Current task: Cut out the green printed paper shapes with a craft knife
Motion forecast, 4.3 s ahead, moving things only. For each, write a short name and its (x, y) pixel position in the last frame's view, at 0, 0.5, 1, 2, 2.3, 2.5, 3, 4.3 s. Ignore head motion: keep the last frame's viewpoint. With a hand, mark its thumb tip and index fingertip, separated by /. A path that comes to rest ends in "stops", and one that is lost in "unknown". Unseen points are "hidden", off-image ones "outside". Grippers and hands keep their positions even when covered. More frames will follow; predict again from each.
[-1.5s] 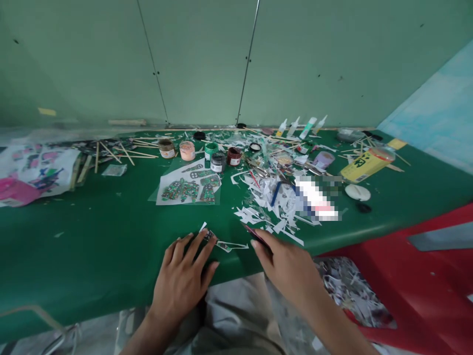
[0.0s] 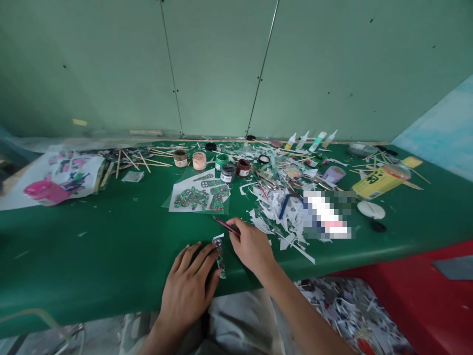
red craft knife: (228, 227) (232, 230) (231, 231) (231, 247) (230, 247) (231, 248) (234, 250) (230, 241)
small green printed paper cutout: (220, 257) (217, 248) (213, 250) (220, 247) (220, 248) (220, 248) (220, 247) (222, 243)
left hand: (216, 267)/(220, 252) (199, 263)/(220, 253) (208, 287)/(220, 257) (206, 289)/(225, 251) (206, 289)/(225, 252) (206, 289)/(225, 251) (201, 289)/(223, 251) (208, 268)/(224, 249)
right hand: (231, 231)/(227, 226) (233, 234)/(232, 227) (231, 239)/(235, 235) (239, 249)/(246, 258) (239, 249)/(246, 258) (238, 250)/(245, 258) (246, 255)/(246, 259) (235, 244)/(242, 253)

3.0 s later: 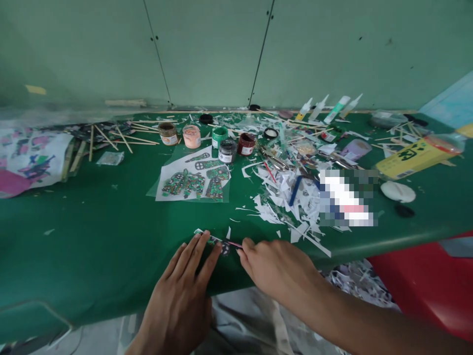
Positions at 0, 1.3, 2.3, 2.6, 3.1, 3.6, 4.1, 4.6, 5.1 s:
red craft knife: (234, 244) (229, 234) (227, 237) (231, 238) (237, 240) (242, 244) (258, 231) (239, 226) (229, 234)
small green printed paper cutout: (217, 243) (219, 239) (218, 238) (224, 241) (229, 243) (230, 244) (225, 250) (221, 252) (226, 250)
left hand: (196, 291)/(221, 248) (203, 270)/(222, 245) (206, 263)/(218, 240) (206, 264)/(219, 240) (206, 264)/(222, 241) (205, 264)/(222, 241) (214, 257)/(221, 242) (212, 255)/(225, 251) (220, 256)/(224, 241)
right hand: (248, 251)/(248, 253) (234, 238)/(243, 247) (235, 241)/(243, 246) (239, 244)/(248, 247) (251, 248)/(253, 249) (259, 253)/(260, 255) (256, 242)/(264, 247) (246, 234)/(246, 236) (239, 240)/(241, 247)

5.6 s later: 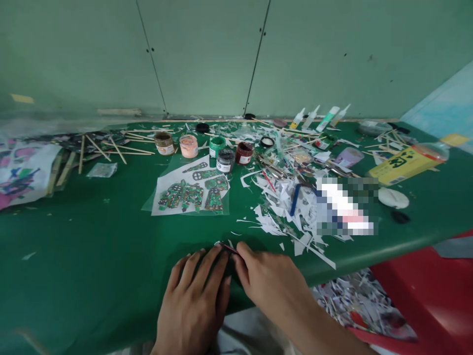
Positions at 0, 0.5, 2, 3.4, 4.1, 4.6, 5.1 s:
small green printed paper cutout: (230, 264) (228, 263) (216, 285) (226, 281) stops
thin white paper offcut: hidden hidden hidden (229, 278) (229, 278) (234, 267) (238, 258)
left hand: (223, 276)/(229, 256) (222, 275)/(227, 255) (206, 284)/(224, 275) (219, 282)/(228, 265) (218, 283)/(228, 265) (216, 285)/(222, 270) (215, 283)/(219, 275)
right hand: (241, 255)/(242, 260) (243, 258)/(241, 257) (234, 251)/(239, 252) (235, 255)/(242, 260) (244, 258)/(243, 262) (232, 247)/(240, 245) (231, 258)/(222, 250)

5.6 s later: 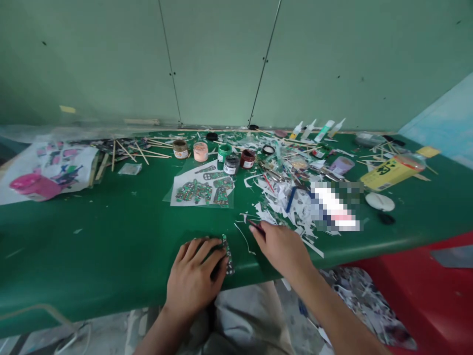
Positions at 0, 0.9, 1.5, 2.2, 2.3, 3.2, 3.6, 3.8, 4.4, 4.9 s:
red craft knife: (256, 226) (227, 217) (270, 208) stops
small green printed paper cutout: (228, 255) (226, 259) (217, 254) (229, 226) (232, 214) (213, 179) (213, 182) (214, 184) (215, 188) (175, 199)
clear plastic sheet with green cutouts: (201, 191) (201, 191) (201, 191) (201, 191) (203, 194) (190, 210) (184, 210) (186, 218) (203, 238) (205, 247)
black paint jar with white label: (231, 165) (231, 165) (231, 165) (231, 165) (231, 165) (222, 171) (218, 174) (230, 165) (246, 171) (246, 171)
left hand: (223, 254)/(225, 252) (216, 256)/(222, 254) (208, 251)/(219, 255) (205, 217)/(219, 205) (198, 212)/(205, 189) (169, 221)/(180, 223) (185, 237)/(202, 224) (197, 239)/(200, 235) (180, 253)/(196, 255) (181, 244)/(195, 236)
right hand: (250, 234)/(252, 237) (227, 224)/(230, 220) (226, 226)/(218, 218) (236, 217)/(230, 217) (237, 209)/(231, 207) (216, 178)/(213, 179) (211, 180)/(221, 164) (225, 164)/(231, 166) (216, 180)/(218, 188) (182, 197)/(178, 199)

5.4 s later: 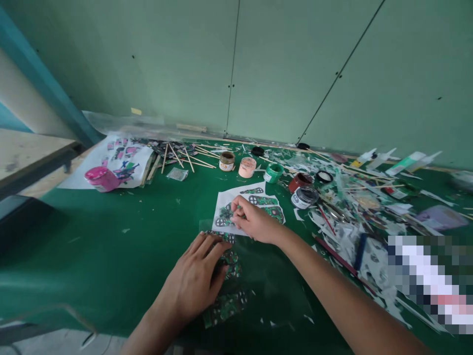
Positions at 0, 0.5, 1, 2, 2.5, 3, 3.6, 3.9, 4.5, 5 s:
clear plastic sheet with green cutouts: (248, 276) (248, 274) (248, 275) (241, 277) (252, 279) (266, 276) (258, 288) (273, 262) (279, 224) (279, 223)
white paper sheet with green printed shapes: (246, 208) (246, 208) (246, 208) (246, 208) (246, 208) (246, 208) (246, 208) (246, 208) (245, 201) (216, 218)
black paint jar with white label: (304, 197) (304, 197) (304, 197) (304, 197) (304, 197) (304, 197) (306, 187) (322, 205) (306, 194) (297, 193)
left hand: (222, 263)/(234, 248) (217, 262)/(231, 257) (217, 260)/(228, 242) (211, 255)/(221, 230) (210, 250)/(218, 233) (213, 259)/(226, 243) (207, 265)/(235, 260) (223, 248)/(242, 243) (249, 219)/(262, 218) (211, 237)/(212, 216)
right hand: (233, 219)/(235, 214) (229, 219)/(231, 216) (230, 221)/(230, 217) (248, 244)/(239, 229) (289, 279)/(289, 246) (319, 255)/(303, 233) (296, 188)/(319, 172) (319, 202)/(348, 176) (300, 194)/(320, 174) (291, 197)/(311, 176)

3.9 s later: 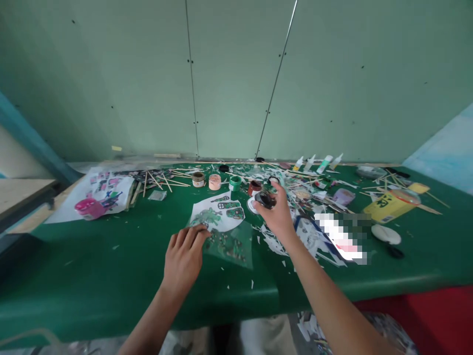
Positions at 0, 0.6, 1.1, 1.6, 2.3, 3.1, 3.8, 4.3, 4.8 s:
red craft knife: hidden hidden hidden (277, 231) (241, 245) (206, 249) (205, 249) (212, 253) (223, 259)
clear plastic sheet with green cutouts: (226, 242) (237, 221) stops
white paper sheet with green printed shapes: (217, 212) (213, 210) (193, 225) (178, 258) (194, 285) (197, 285) (202, 285) (201, 281) (204, 280)
black paint jar with white label: (261, 202) (257, 197) (252, 198) (254, 202) stops
left hand: (195, 240)/(208, 236) (217, 221)/(227, 219) (190, 240)/(189, 224) (171, 267)/(180, 264) (194, 274)/(195, 257) (199, 270)/(193, 240) (196, 261)/(197, 239) (197, 260)/(201, 239) (196, 259)/(203, 242)
right hand: (255, 200)/(272, 182) (250, 198)/(262, 182) (248, 202)/(258, 184) (285, 236)/(284, 237) (250, 247)/(246, 244) (212, 256)/(209, 251) (215, 260)/(208, 246) (232, 265)/(214, 253) (245, 268)/(221, 256)

